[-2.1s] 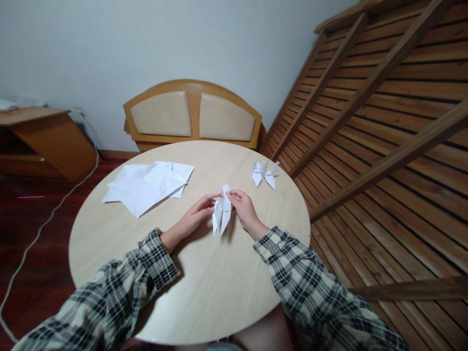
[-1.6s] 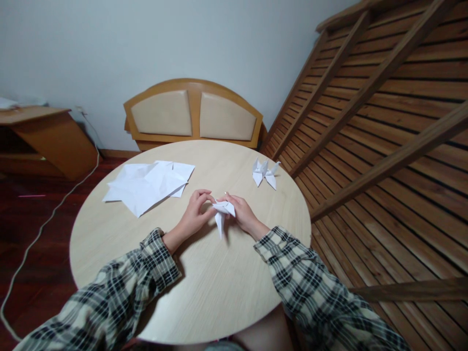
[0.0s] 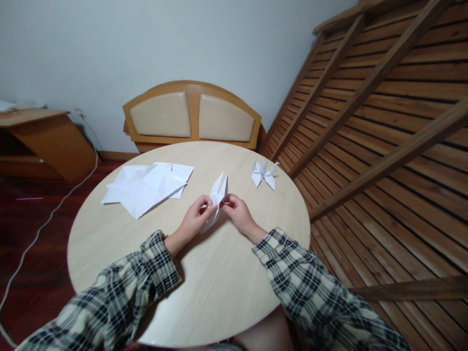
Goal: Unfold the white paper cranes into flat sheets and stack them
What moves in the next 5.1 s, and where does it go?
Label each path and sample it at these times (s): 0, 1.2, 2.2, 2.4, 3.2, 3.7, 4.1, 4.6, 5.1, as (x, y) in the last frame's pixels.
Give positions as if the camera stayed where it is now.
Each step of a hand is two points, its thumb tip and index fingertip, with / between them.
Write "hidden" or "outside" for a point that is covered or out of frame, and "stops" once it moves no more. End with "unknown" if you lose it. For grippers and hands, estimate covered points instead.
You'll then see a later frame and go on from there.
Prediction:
white paper crane: (217, 200) (215, 204) (215, 203) (216, 204) (215, 203) (215, 203) (213, 207) (212, 212) (212, 215)
left hand: (215, 204)/(211, 208) (211, 202)/(206, 198) (211, 206)/(214, 195) (212, 207)/(215, 196) (208, 200)/(206, 200) (205, 203)/(208, 200) (200, 204)/(205, 204) (202, 209)/(212, 204) (203, 205)/(206, 207)
right hand: (220, 205)/(220, 204) (221, 199)/(227, 197) (221, 203)/(222, 192) (218, 200)/(219, 192) (220, 201)/(222, 197) (225, 203)/(221, 191) (223, 207)/(218, 211) stops

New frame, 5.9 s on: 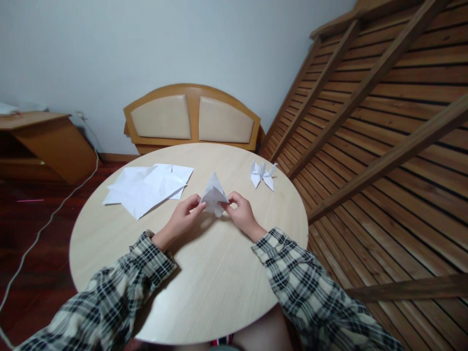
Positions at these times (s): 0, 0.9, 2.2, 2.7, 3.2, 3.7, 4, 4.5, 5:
white paper crane: (214, 196) (209, 207) (214, 200) (212, 184) (211, 186) (212, 188) (213, 195) (211, 200) (206, 207)
left hand: (206, 204)/(202, 210) (206, 201)/(202, 197) (202, 207)/(211, 193) (198, 197)/(198, 180) (192, 192)/(191, 180) (187, 191)/(189, 183) (186, 189)/(187, 188) (186, 188)/(187, 193) (191, 192)/(192, 193)
right hand: (220, 203)/(225, 206) (216, 203)/(219, 204) (223, 206)/(209, 197) (231, 195)/(226, 181) (231, 192)/(233, 180) (233, 194)/(229, 186) (236, 188)/(235, 188) (246, 182)/(247, 189) (227, 198)/(231, 187)

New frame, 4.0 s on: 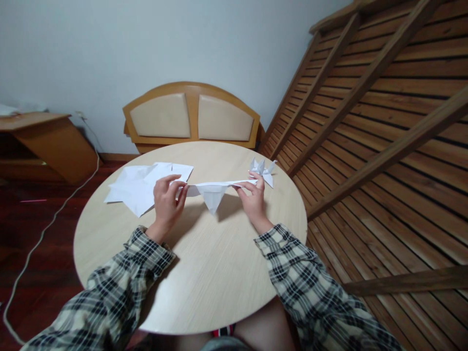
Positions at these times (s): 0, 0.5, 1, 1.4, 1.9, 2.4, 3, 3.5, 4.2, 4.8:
white paper crane: (213, 192) (211, 197) (207, 204) (212, 211) (214, 217) (215, 221) (215, 222) (210, 219) (193, 202) (154, 185)
left hand: (186, 186)/(187, 186) (187, 186)/(187, 191) (191, 190)/(192, 191) (197, 195)/(197, 200) (206, 202)/(204, 200) (200, 195)/(193, 207) (200, 194)/(194, 205) (195, 191)/(189, 202) (169, 181)/(166, 192) (144, 181)/(126, 169)
right hand: (236, 185)/(235, 185) (246, 179)/(246, 186) (227, 195)/(231, 184) (227, 196)/(223, 192) (228, 193)/(228, 200) (228, 190)/(238, 201) (229, 188)/(239, 201) (226, 193)/(238, 202) (235, 184)/(240, 198) (233, 187)/(235, 200)

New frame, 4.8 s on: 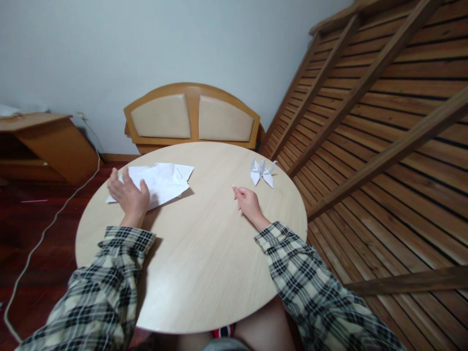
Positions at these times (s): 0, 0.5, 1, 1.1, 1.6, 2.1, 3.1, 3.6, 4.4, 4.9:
white paper crane: (256, 173) (256, 173) (256, 172) (257, 172) (215, 187) (206, 193) (205, 192) stops
right hand: (233, 187)/(236, 200) (236, 187)/(236, 194) (255, 184)/(257, 177) (257, 184)/(256, 182) (232, 186)/(229, 186) (213, 201)/(210, 199) (214, 200)/(216, 195) (218, 196)/(215, 194) (223, 192)/(220, 193) (231, 187)/(228, 189)

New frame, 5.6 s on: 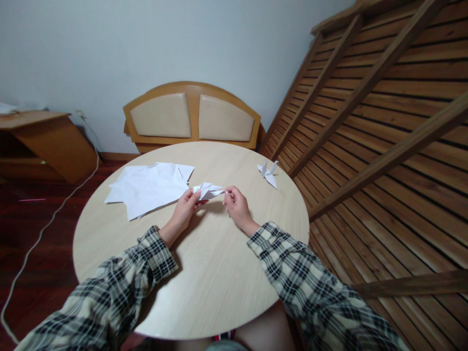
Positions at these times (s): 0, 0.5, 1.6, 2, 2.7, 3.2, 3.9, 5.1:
white paper crane: (209, 192) (209, 193) (215, 201) (212, 197) (210, 197) (213, 194) stops
left hand: (202, 191)/(202, 194) (205, 195)/(203, 193) (216, 208)/(213, 211) (214, 205)/(212, 209) (208, 197)/(209, 206) (207, 197)/(203, 196) (212, 202)/(211, 199) (210, 200)/(207, 192)
right hand: (225, 192)/(223, 193) (226, 190)/(223, 193) (216, 196)/(219, 201) (213, 200)/(215, 203) (215, 199)/(215, 207) (215, 203)/(218, 203) (216, 200)/(215, 199) (216, 199)/(217, 191)

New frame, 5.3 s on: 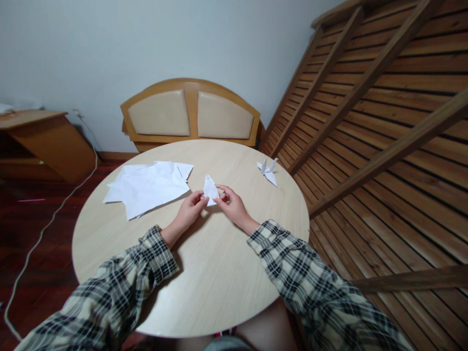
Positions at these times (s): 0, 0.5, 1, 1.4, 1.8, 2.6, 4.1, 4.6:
white paper crane: (211, 191) (209, 192) (205, 205) (208, 203) (212, 200) (205, 201) (211, 198) (209, 198)
left hand: (209, 198)/(211, 195) (206, 193)/(207, 202) (203, 192)/(201, 200) (202, 192)/(201, 190) (210, 199)/(211, 197) (210, 198)/(208, 198) (210, 197)/(206, 200) (208, 196)/(203, 196)
right hand: (214, 199)/(214, 187) (212, 201)/(207, 198) (213, 202)/(207, 210) (209, 207)/(210, 190) (211, 203)/(211, 191) (212, 199)/(212, 206) (213, 198)/(215, 200) (213, 198)/(215, 200)

